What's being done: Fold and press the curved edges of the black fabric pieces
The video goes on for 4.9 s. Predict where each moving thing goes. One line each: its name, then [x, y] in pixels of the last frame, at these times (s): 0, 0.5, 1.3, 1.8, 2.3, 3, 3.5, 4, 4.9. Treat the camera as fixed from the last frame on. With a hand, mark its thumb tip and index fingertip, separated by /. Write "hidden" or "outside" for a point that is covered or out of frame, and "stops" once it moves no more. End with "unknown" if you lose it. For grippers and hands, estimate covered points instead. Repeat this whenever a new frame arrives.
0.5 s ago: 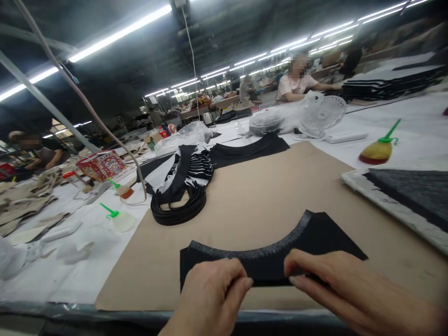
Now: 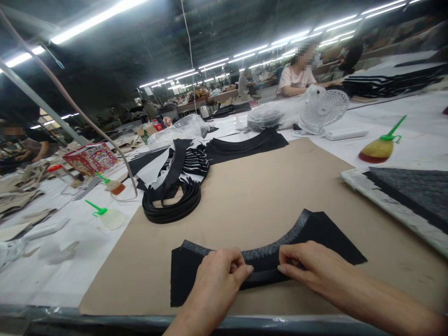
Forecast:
black curved fabric panel: [266, 265] [266, 265] [261, 265] [262, 264] [262, 264] [262, 265] [263, 264] [264, 266] [287, 264]
thin black strip: [265, 276] [261, 260] [261, 256] stops
left hand: [247, 269]/[244, 278] [245, 261]/[244, 265] [241, 258]/[244, 258] [246, 257]/[248, 258] [246, 257]/[249, 258] [246, 258]/[248, 258] [246, 258]/[247, 258] [244, 258]/[243, 249] [265, 270]/[275, 255]
right hand: [285, 266]/[294, 279] [277, 250]/[282, 260] [279, 247]/[283, 258] [281, 247]/[285, 257] [283, 249]/[286, 257] [283, 248]/[284, 257] [282, 247]/[284, 256] [281, 245]/[282, 254] [286, 245]/[287, 244]

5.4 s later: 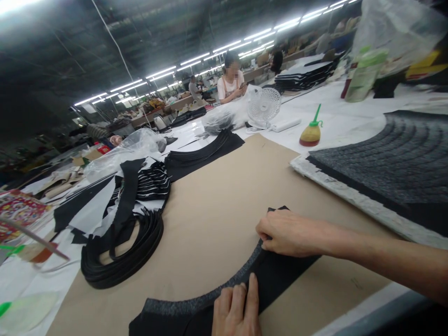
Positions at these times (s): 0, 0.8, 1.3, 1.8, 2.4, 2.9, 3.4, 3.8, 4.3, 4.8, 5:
black curved fabric panel: [263, 283] [263, 282] [278, 275] [280, 262] [282, 259] [282, 259] [281, 259] [280, 260] [284, 264] [248, 299] [282, 288]
thin black strip: [242, 285] [243, 282] [254, 266] [263, 256] [263, 255] [263, 254] [263, 255] [262, 255] [260, 256] [246, 282] [266, 278]
left hand: [241, 298]/[251, 275] [244, 295]/[252, 273] [264, 273]/[268, 252] [265, 270]/[264, 250] [264, 265]/[265, 249] unknown
right hand: [271, 241]/[272, 246] [266, 242]/[272, 246] [269, 243]/[272, 239] [276, 221]/[277, 223] [275, 221]/[278, 221] [277, 214]/[281, 220] [275, 214]/[279, 218] [276, 214]/[279, 221] [290, 222]/[275, 221] [299, 258]/[275, 251] [315, 254]/[288, 253]

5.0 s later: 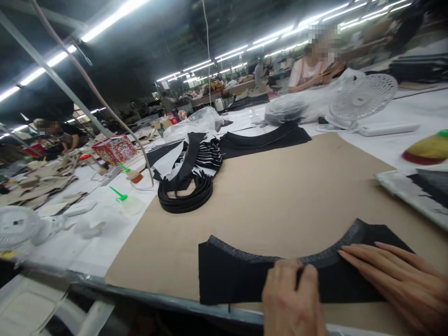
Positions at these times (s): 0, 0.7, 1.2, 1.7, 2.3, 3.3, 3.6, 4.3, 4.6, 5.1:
black curved fabric panel: [322, 280] [303, 294] [303, 296] [306, 298] [301, 295] [302, 295] [302, 296] [301, 296] [297, 298] [315, 283]
thin black strip: [305, 265] [294, 274] [292, 276] [295, 276] [293, 275] [292, 274] [293, 275] [292, 275] [286, 275] [306, 271]
left hand: [303, 286]/[312, 269] [256, 269]/[254, 262] [247, 267]/[249, 261] [243, 267]/[246, 261] [242, 265]/[243, 259] [243, 265]/[246, 267] [242, 265]/[245, 265] [241, 266]/[244, 261] [242, 265]/[243, 256] [228, 259]/[228, 254]
right hand: [376, 276]/[337, 259] [340, 291]/[301, 273] [344, 295]/[298, 279] [337, 295]/[300, 282] [337, 297]/[298, 281] [337, 291]/[299, 281] [338, 292]/[299, 281] [336, 291]/[298, 280] [322, 291]/[289, 279] [278, 287]/[254, 276]

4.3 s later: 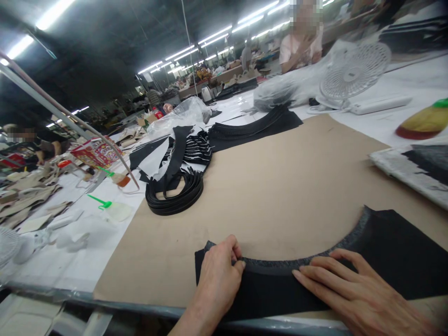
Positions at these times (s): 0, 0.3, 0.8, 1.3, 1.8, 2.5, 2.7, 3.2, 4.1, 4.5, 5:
black curved fabric panel: [300, 294] [295, 298] [314, 280] [308, 283] [311, 281] [311, 281] [310, 280] [304, 280] [281, 280] stops
thin black strip: [290, 272] [283, 273] [304, 268] [307, 267] [307, 267] [307, 268] [306, 267] [302, 269] [280, 272] stops
left hand: [236, 266]/[239, 261] [237, 265]/[238, 255] [222, 261]/[221, 255] [211, 259]/[214, 250] [211, 259]/[215, 249] [209, 263]/[219, 253] [206, 274]/[218, 256] [205, 277]/[218, 256] [209, 255]/[217, 237] [210, 252]/[213, 248] [210, 250]/[215, 251]
right hand: [336, 286]/[296, 277] [322, 289]/[286, 279] [275, 286]/[250, 278] [265, 287]/[249, 274] [269, 284]/[248, 272] [274, 282]/[249, 275] [274, 284]/[249, 274] [262, 279]/[234, 269] [228, 258]/[220, 249] [225, 254]/[219, 251] [228, 255]/[219, 258]

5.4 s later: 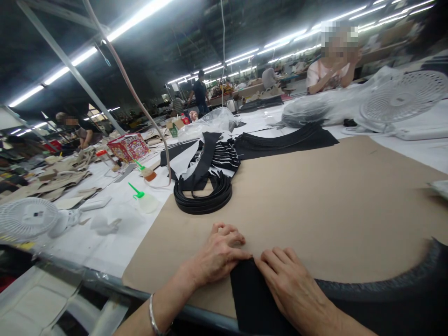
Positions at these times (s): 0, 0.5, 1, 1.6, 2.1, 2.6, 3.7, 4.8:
black curved fabric panel: [335, 303] [335, 302] [334, 302] [334, 301] [332, 298] [339, 317] [340, 303] [337, 297]
thin black strip: [330, 293] [330, 292] [329, 292] [330, 292] [331, 291] [378, 291] [345, 286] [341, 285]
left hand: [241, 258]/[253, 259] [229, 252]/[246, 253] [227, 266]/[247, 261] [224, 268]/[247, 259] [218, 272]/[242, 263] [216, 269]/[237, 264] [247, 265]/[267, 273] [252, 289]/[266, 271]
right hand: [268, 270]/[257, 267] [269, 273]/[254, 266] [268, 271]/[249, 257] [264, 278]/[244, 257] [264, 277]/[239, 252] [274, 274]/[244, 242] [280, 279]/[270, 278] [285, 290]/[273, 287]

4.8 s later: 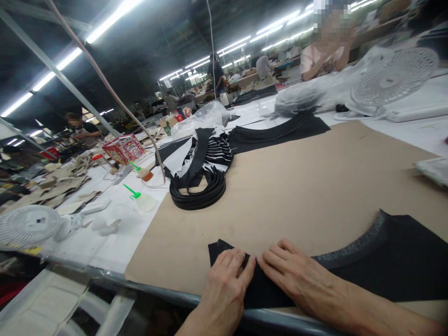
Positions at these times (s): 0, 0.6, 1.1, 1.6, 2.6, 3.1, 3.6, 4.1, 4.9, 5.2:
black curved fabric panel: [318, 275] [323, 277] [324, 275] [321, 276] [312, 286] [311, 286] [308, 285] [314, 282] [320, 282] [322, 284]
thin black strip: [322, 264] [323, 265] [324, 264] [323, 264] [352, 247] [352, 251] [352, 252] [358, 248] [368, 243] [369, 243]
left hand: [242, 275]/[256, 257] [219, 251]/[233, 242] [214, 267]/[233, 248] [254, 284]/[256, 256] [248, 263]/[255, 247] [256, 259]/[271, 259] [267, 263]/[278, 267] [265, 276]/[282, 259] [279, 279]/[299, 261] [282, 282]/[299, 262]
right hand: [273, 273]/[262, 272] [280, 274]/[267, 278] [280, 274]/[268, 280] [278, 277]/[263, 277] [286, 267]/[281, 260] [291, 265]/[283, 263] [293, 262]/[293, 273] [306, 260]/[309, 276] [332, 267]/[329, 277] [333, 273]/[330, 280]

